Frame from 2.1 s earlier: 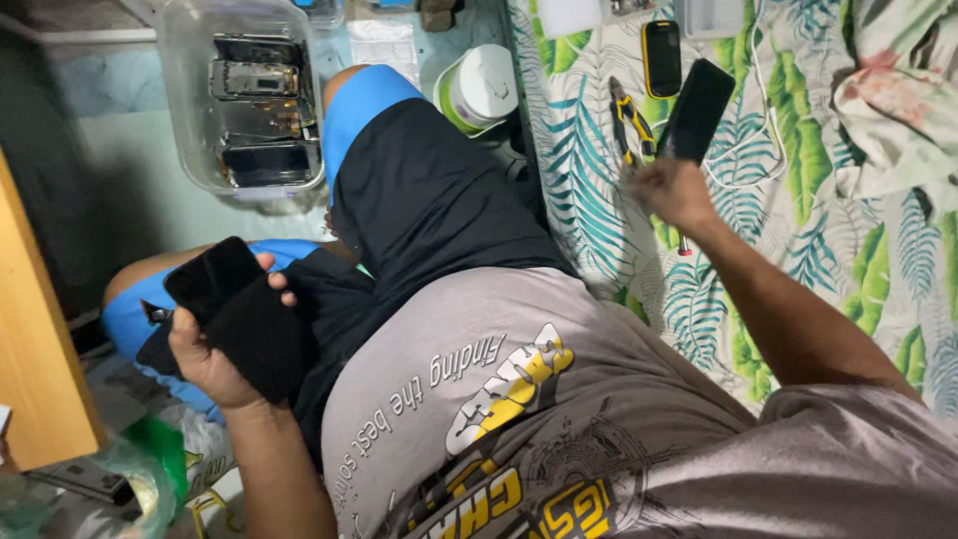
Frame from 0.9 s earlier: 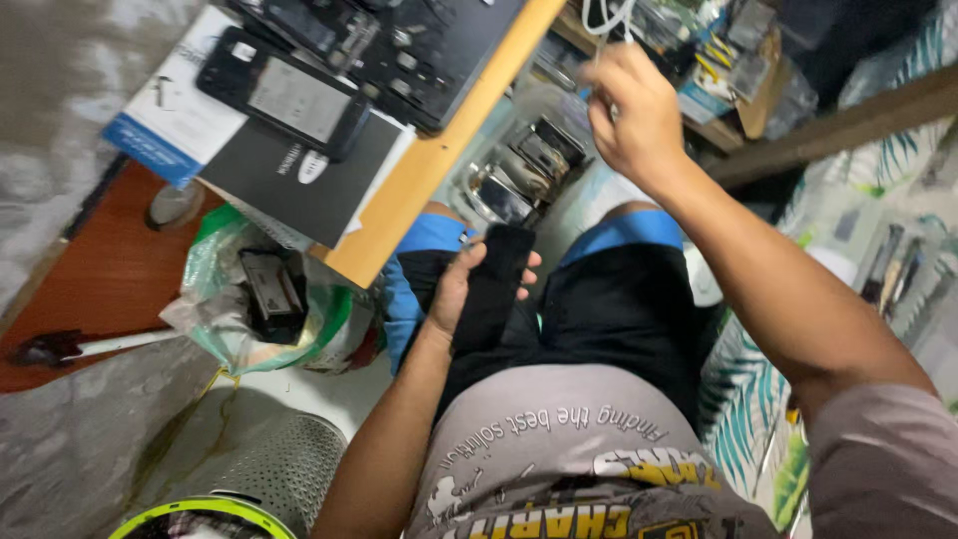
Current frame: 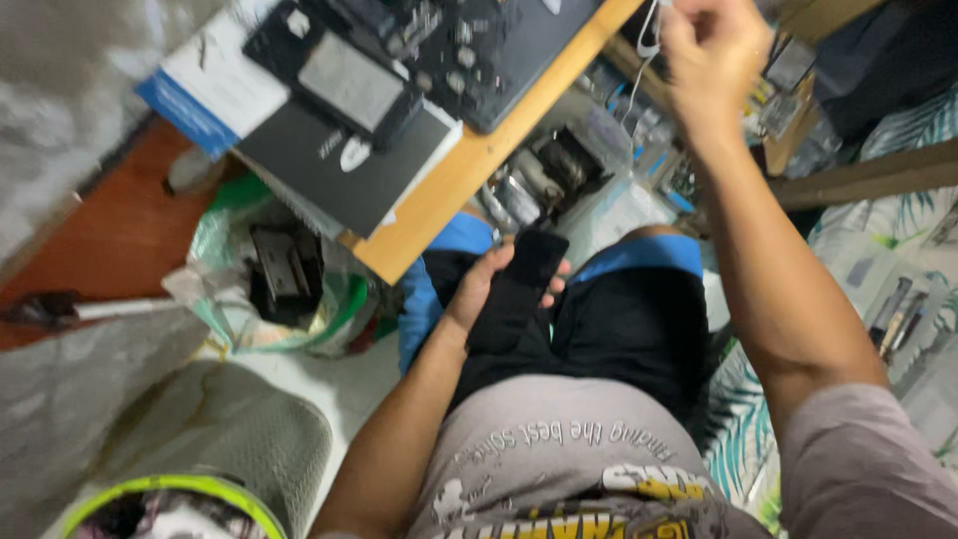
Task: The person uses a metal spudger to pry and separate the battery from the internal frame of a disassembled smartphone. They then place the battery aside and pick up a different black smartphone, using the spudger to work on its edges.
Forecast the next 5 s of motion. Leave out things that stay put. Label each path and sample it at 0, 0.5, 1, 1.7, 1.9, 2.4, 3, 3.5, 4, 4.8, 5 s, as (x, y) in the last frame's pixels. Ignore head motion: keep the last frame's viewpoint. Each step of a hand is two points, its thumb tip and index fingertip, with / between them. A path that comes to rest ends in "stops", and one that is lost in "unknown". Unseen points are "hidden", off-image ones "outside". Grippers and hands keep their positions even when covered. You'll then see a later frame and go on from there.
black smartphone screen panel with flex cable: (518, 290) (517, 286) (520, 286) (520, 283) (523, 277) (528, 280) (525, 285) (524, 285) (529, 285) stops
thin metal spudger: hidden (674, 235) (650, 216) (606, 213) (608, 210) (615, 220) (607, 232) (616, 223) (620, 223) (626, 233) (629, 237)
left hand: (505, 246)/(553, 246) (502, 241)/(555, 245) (501, 239)/(556, 245) (504, 235)/(554, 246) (508, 236)/(557, 244) (512, 233)/(564, 243) (512, 233)/(563, 243) (510, 235)/(560, 246) (516, 238)/(561, 247) (535, 258)/(559, 245) (542, 267)/(558, 245)
right hand: (669, 13)/(678, 17) (701, 218)/(696, 218) (617, 231)/(629, 213) (574, 227)/(589, 215) (579, 223)/(593, 209) (587, 230)/(595, 218) (584, 235)/(587, 230) (584, 234)/(592, 224) (586, 235)/(595, 224) (587, 240)/(598, 230) (589, 242)/(599, 232)

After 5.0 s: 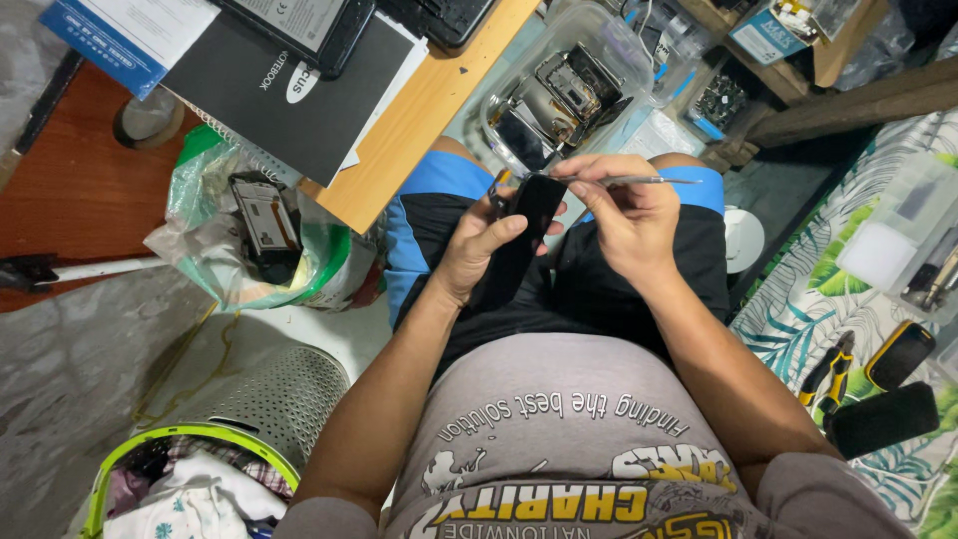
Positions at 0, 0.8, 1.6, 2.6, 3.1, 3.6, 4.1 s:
thin metal spudger: (626, 180) (632, 194) (584, 150) outside outside stops
left hand: (522, 219)/(545, 192) (518, 208)/(542, 190) (518, 210)/(548, 191) (513, 195)/(554, 189) (510, 201)/(555, 203) (509, 194)/(553, 199) (498, 195)/(549, 198)
right hand: (578, 187)/(588, 175) (575, 190)/(578, 180) (590, 131)/(590, 140) outside outside outside outside

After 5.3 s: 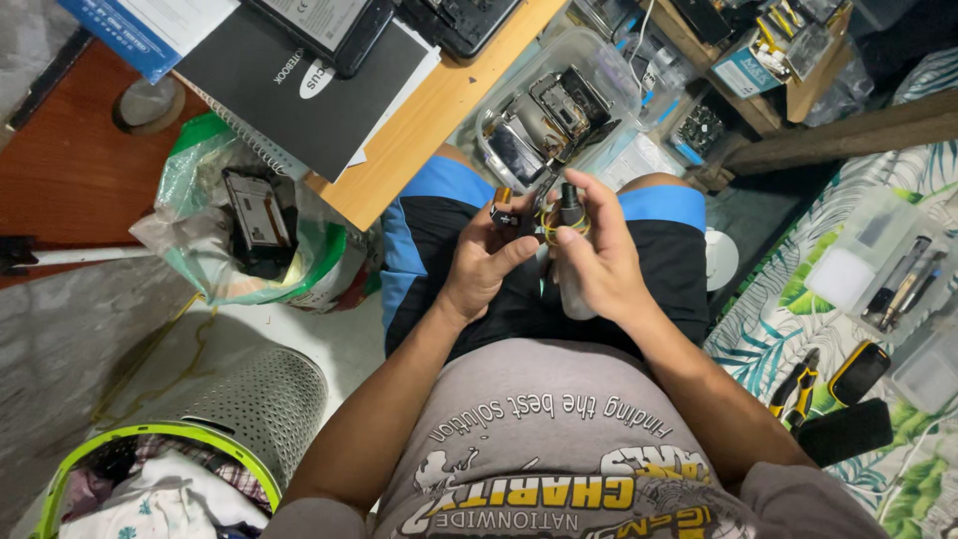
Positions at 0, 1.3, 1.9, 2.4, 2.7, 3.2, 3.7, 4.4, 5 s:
black smartphone screen panel with flex cable: (527, 240) (524, 255) (527, 256) (522, 254) (522, 253) (521, 255) (516, 251) (505, 250) (505, 249)
small plastic bottle with black cap: (572, 252) (567, 229) (564, 231) (570, 228) (576, 226) (578, 227) (586, 224) (577, 224) (576, 224)
left hand: (534, 246)/(536, 201) (531, 247)/(537, 215) (529, 243)/(545, 222) (513, 237)/(540, 221) (511, 232)/(537, 217) (504, 230)/(535, 211) (497, 217)/(538, 208) (469, 206)/(539, 209) (472, 205)/(542, 209)

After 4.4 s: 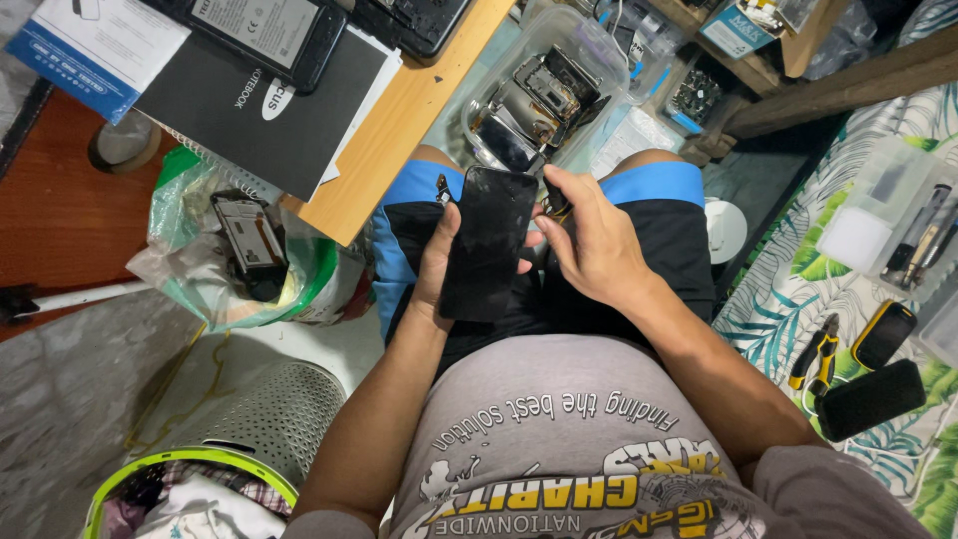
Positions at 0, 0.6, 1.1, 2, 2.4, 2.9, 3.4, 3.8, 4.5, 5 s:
black smartphone screen panel with flex cable: (488, 244) (487, 244) (497, 246) (513, 243) (507, 245) (505, 237) (502, 238) (496, 237) (490, 233) (491, 228)
thin metal spudger: hidden hidden hidden hidden outside outside outside outside outside (621, 78)
small plastic bottle with black cap: (557, 213) (556, 212) (555, 210) (585, 189) hidden hidden hidden hidden hidden hidden
left hand: (446, 204)/(520, 199) (448, 202)/(522, 198) (476, 217)/(522, 205) (506, 214)/(530, 201) (492, 211)/(538, 200) (490, 197)/(542, 190) (493, 201)/(535, 194) (485, 203)/(529, 193) (482, 202)/(516, 184) (468, 189)/(513, 179)
right hand: (542, 219)/(552, 168) (540, 220)/(552, 170) (538, 218)/(550, 167) (573, 201)/(598, 142) unknown

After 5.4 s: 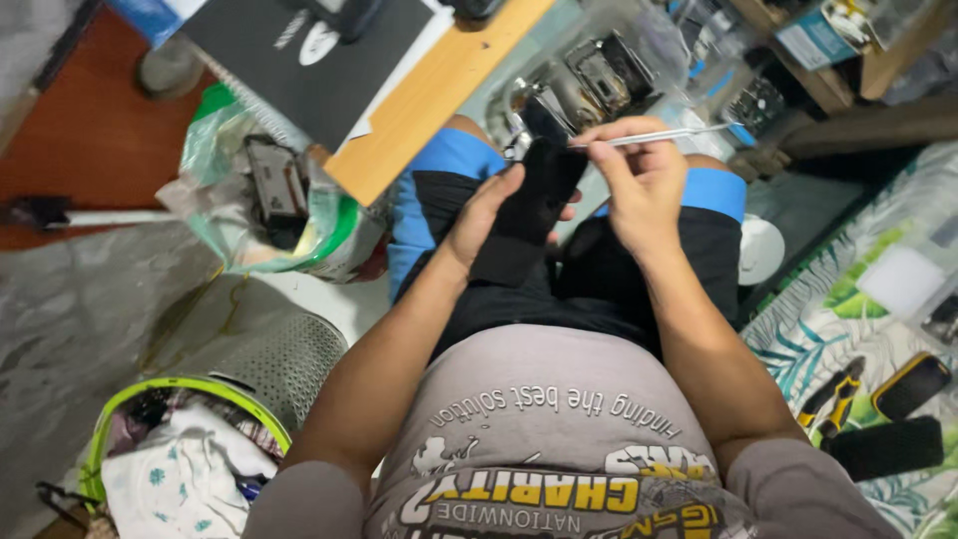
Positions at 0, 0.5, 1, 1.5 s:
thin metal spudger: (656, 136) (634, 147) (625, 168) (642, 143)
right hand: (597, 146)/(607, 135) (586, 151)/(592, 145) (583, 156)/(590, 151) (589, 152)/(596, 145)

